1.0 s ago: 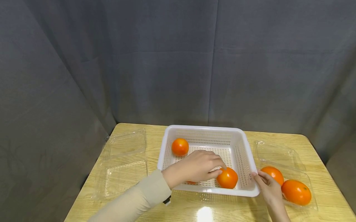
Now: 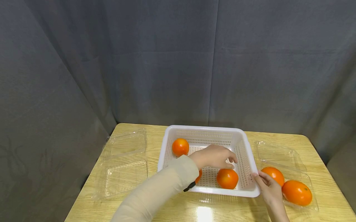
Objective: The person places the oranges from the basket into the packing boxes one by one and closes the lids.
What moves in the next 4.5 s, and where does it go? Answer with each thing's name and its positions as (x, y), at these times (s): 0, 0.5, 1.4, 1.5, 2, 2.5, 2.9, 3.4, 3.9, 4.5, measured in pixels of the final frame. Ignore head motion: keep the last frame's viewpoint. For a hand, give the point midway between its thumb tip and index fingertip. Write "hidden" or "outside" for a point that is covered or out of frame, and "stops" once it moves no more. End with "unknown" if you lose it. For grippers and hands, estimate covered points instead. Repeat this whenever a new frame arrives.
orange fruit: (228, 179) (228, 179) (227, 180) (227, 180) (227, 179) (227, 174) (227, 164) (217, 158) (205, 156) (189, 151)
left hand: (232, 163) (233, 172) (231, 177) (231, 177) (231, 176) (231, 170) (230, 161) (220, 155) (209, 153) (194, 149)

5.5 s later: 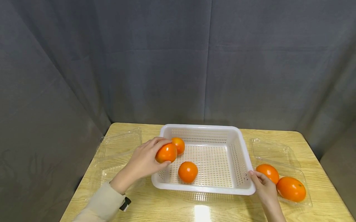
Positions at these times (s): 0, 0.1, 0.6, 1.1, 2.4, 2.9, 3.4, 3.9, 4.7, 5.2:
orange fruit: (166, 153) (164, 153) (149, 155) (140, 160) (133, 169) (134, 167) (135, 167) (134, 171) stops
left hand: (172, 150) (170, 150) (156, 151) (145, 155) (139, 165) (139, 164) (140, 164) (142, 156) (159, 149) (168, 148)

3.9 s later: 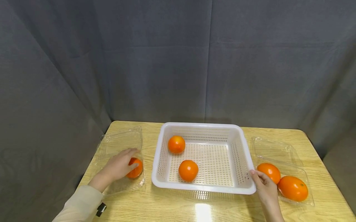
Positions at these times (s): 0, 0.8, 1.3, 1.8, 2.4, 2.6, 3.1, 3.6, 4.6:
orange fruit: (188, 170) (188, 170) (188, 170) (188, 170) (188, 170) (188, 170) (188, 170) (191, 172) (195, 170)
left hand: (143, 154) (159, 148) (169, 147) (176, 149) (189, 152) (192, 155) (194, 161) (196, 170) (199, 168)

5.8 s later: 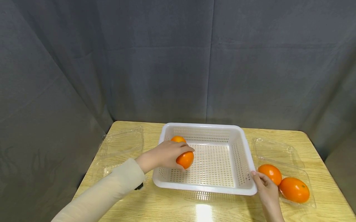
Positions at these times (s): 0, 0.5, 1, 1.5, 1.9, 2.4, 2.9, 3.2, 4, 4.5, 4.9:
orange fruit: (185, 159) (175, 157) (163, 161) (150, 159) (140, 160) (129, 164) (118, 168) (115, 169) (113, 176) (114, 179) (115, 180)
left hand: (189, 158) (180, 156) (170, 158) (158, 157) (149, 157) (138, 161) (129, 165) (125, 165) (123, 172) (124, 174) (125, 175)

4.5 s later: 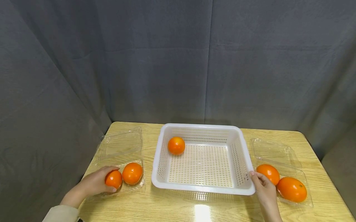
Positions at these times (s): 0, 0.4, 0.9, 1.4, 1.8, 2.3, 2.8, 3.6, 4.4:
left hand: (123, 175) (124, 176) (123, 176) (123, 172) (126, 165) (133, 158) (142, 152) (157, 146) (175, 142)

